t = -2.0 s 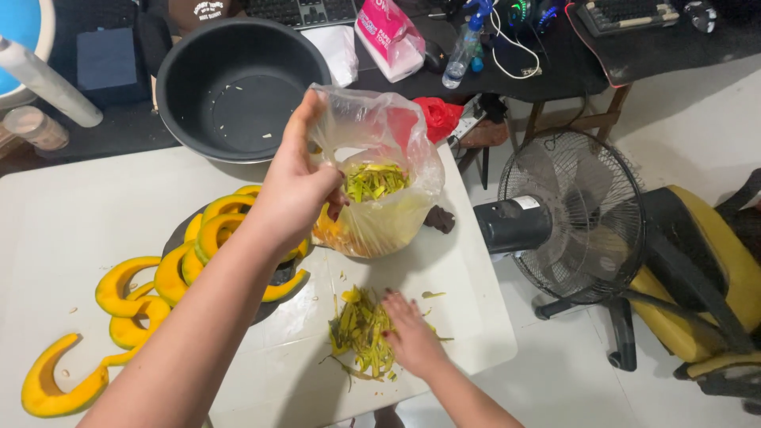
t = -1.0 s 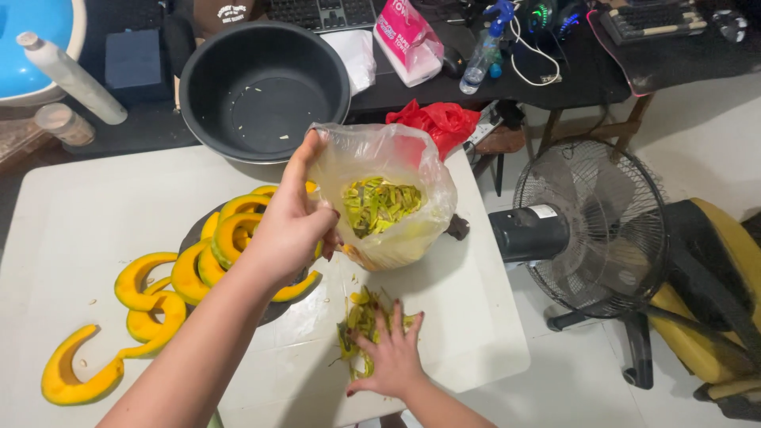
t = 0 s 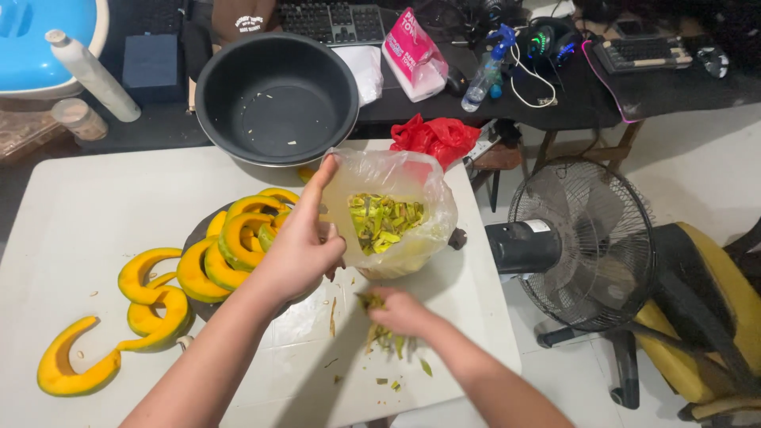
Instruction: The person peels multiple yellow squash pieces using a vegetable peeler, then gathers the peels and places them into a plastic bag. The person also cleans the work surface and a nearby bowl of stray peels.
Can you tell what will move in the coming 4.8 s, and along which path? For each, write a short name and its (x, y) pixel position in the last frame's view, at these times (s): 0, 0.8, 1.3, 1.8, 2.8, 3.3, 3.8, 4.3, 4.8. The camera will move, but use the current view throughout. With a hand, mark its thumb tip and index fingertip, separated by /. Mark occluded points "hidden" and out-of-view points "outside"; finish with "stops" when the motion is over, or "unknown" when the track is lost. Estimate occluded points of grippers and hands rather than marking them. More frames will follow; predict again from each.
clear plastic bag of squash scraps: (390, 215) (403, 221) (406, 217) (390, 212) (393, 205) stops
large pile of squash peels: (383, 321) (394, 228) hidden hidden hidden hidden hidden hidden hidden
small bunch of peel scraps: hidden (391, 352) (391, 352) (391, 352) (358, 362) (381, 357) (400, 363) (401, 336) (394, 350)
left hand: (337, 246)/(331, 157) (360, 274)/(354, 172) (359, 255)/(351, 158) (341, 246)/(330, 150) (344, 238)/(336, 145) (342, 240)/(336, 148) (341, 241)/(333, 148) stops
right hand: (371, 312)/(364, 297) (388, 194)/(369, 201) (372, 192)/(383, 194) (488, 253)/(488, 251) (332, 345)/(332, 314) (339, 406)/(331, 368) (383, 379)/(416, 335) (405, 332)/(416, 304) (392, 365)/(397, 330)

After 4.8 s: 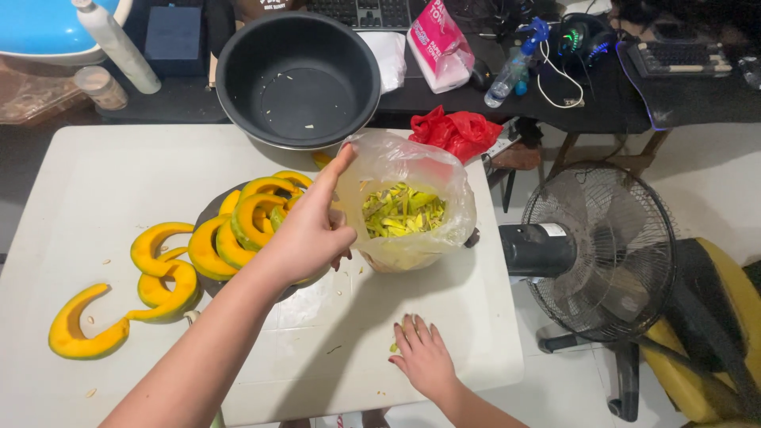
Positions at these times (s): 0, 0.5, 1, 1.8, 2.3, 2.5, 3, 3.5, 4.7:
clear plastic bag of squash scraps: (407, 202) (406, 206) (411, 214) (431, 230) (423, 229) (413, 231) (406, 230) (406, 230) (401, 224)
left hand: (346, 237)/(349, 143) (348, 241)/(350, 147) (360, 255)/(356, 163) (382, 273)/(386, 176) (373, 270)/(370, 177) (357, 270)/(351, 181) (344, 274)/(342, 188) (346, 273)/(343, 186) (342, 268)/(362, 191)
right hand: (391, 360)/(398, 326) (394, 340)/(403, 329) (397, 337)/(406, 334) (387, 207)/(400, 201) (393, 227)/(394, 203) (429, 310)/(425, 307) (419, 346)/(407, 335) (413, 347)/(409, 345) (461, 272)/(454, 272)

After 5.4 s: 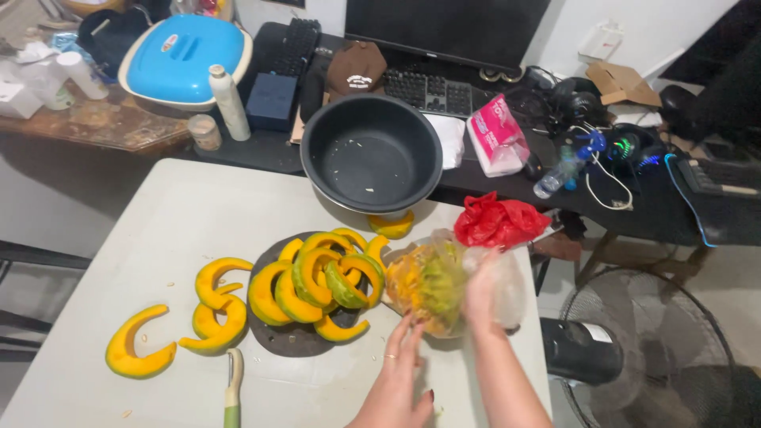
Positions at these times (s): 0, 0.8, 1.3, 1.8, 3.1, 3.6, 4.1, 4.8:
clear plastic bag of squash scraps: (430, 283) (427, 275) (419, 272) (424, 276) (409, 279) (421, 322) (428, 341) (425, 338)
empty crumpled clear plastic bag: (505, 289) (506, 282) (475, 236) (450, 234) (500, 297) stops
left hand: (431, 397)/(421, 328) (372, 239)/(359, 231) (393, 219)/(378, 223) (396, 221)/(390, 220) (397, 240)/(390, 226) (415, 345)/(426, 323) (394, 348)/(400, 313) (380, 335)/(385, 313)
right hand: (494, 242)/(482, 246) (482, 273)/(513, 265) (471, 249)/(490, 237) (456, 227)/(455, 226) (411, 231)/(403, 230) (440, 331)/(444, 311) (415, 351)/(418, 321) (400, 327)/(400, 310)

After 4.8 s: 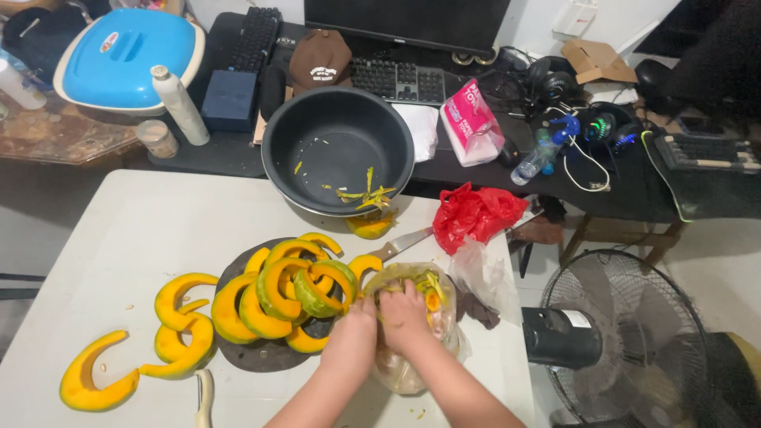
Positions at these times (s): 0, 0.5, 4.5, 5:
clear plastic bag of squash scraps: (411, 327) (410, 337) (434, 317) (417, 317)
clump of long peel strips: (369, 194) (369, 194) (359, 206) hidden
left hand: (363, 328)/(367, 305) (390, 341)/(390, 331) (355, 266)/(356, 268) (313, 178)/(309, 171)
right hand: (385, 318)/(384, 300) (398, 306)/(396, 287) (348, 213)/(363, 211) (358, 199)/(373, 201)

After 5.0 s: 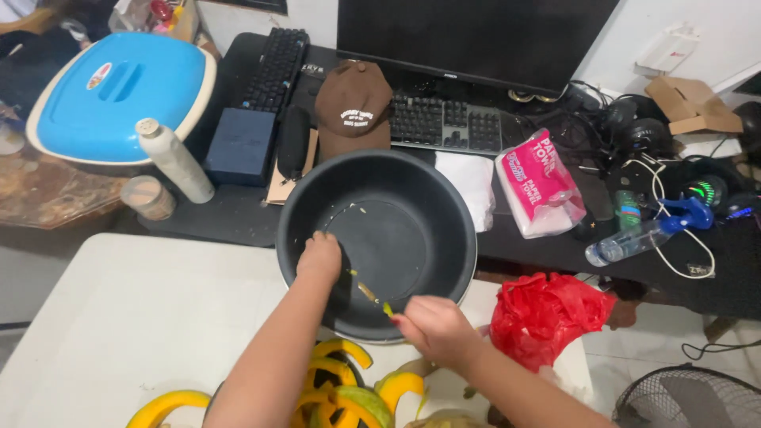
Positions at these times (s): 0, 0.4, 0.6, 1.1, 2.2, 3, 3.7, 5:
clear plastic bag of squash scraps: (449, 421) (449, 421) (449, 421) (449, 421) (449, 421) (449, 421) outside outside
left hand: (331, 249)/(327, 237) (334, 234)/(326, 229) (350, 254)/(341, 246) (343, 263)/(335, 254) (371, 347)/(372, 327) (365, 356)/(371, 345) outside outside

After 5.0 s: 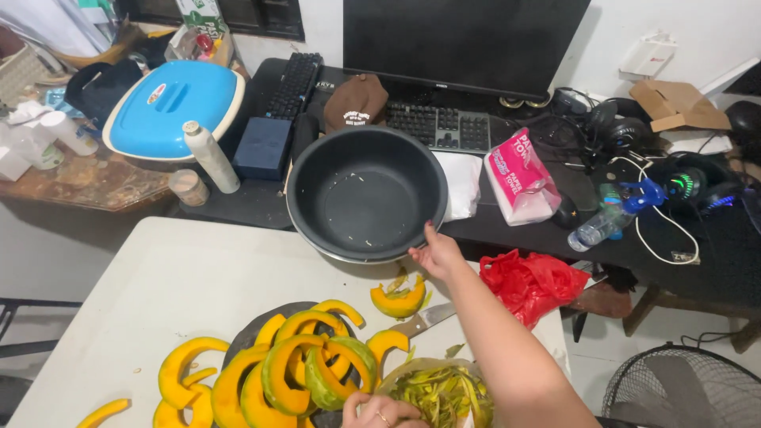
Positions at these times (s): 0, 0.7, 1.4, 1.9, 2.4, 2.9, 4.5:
short yellow squash piece: (398, 301) (393, 304) (408, 331) (367, 347) (364, 345) (346, 349) outside
small heap of green peel bits: (401, 279) (401, 279) (401, 279) (399, 296) (412, 302) (416, 298) (442, 396)
left hand: (413, 426)/(417, 419) (366, 345)/(367, 338) (389, 304)/(397, 319) (341, 326)/(361, 338) (338, 328)/(358, 335) (318, 331)/(338, 334) outside
right hand: (427, 227)/(422, 237) (407, 323)/(406, 300) (402, 314)/(409, 318) (400, 275)/(402, 270) (425, 272)/(425, 265) (426, 301)/(439, 277) (446, 409)/(455, 396)

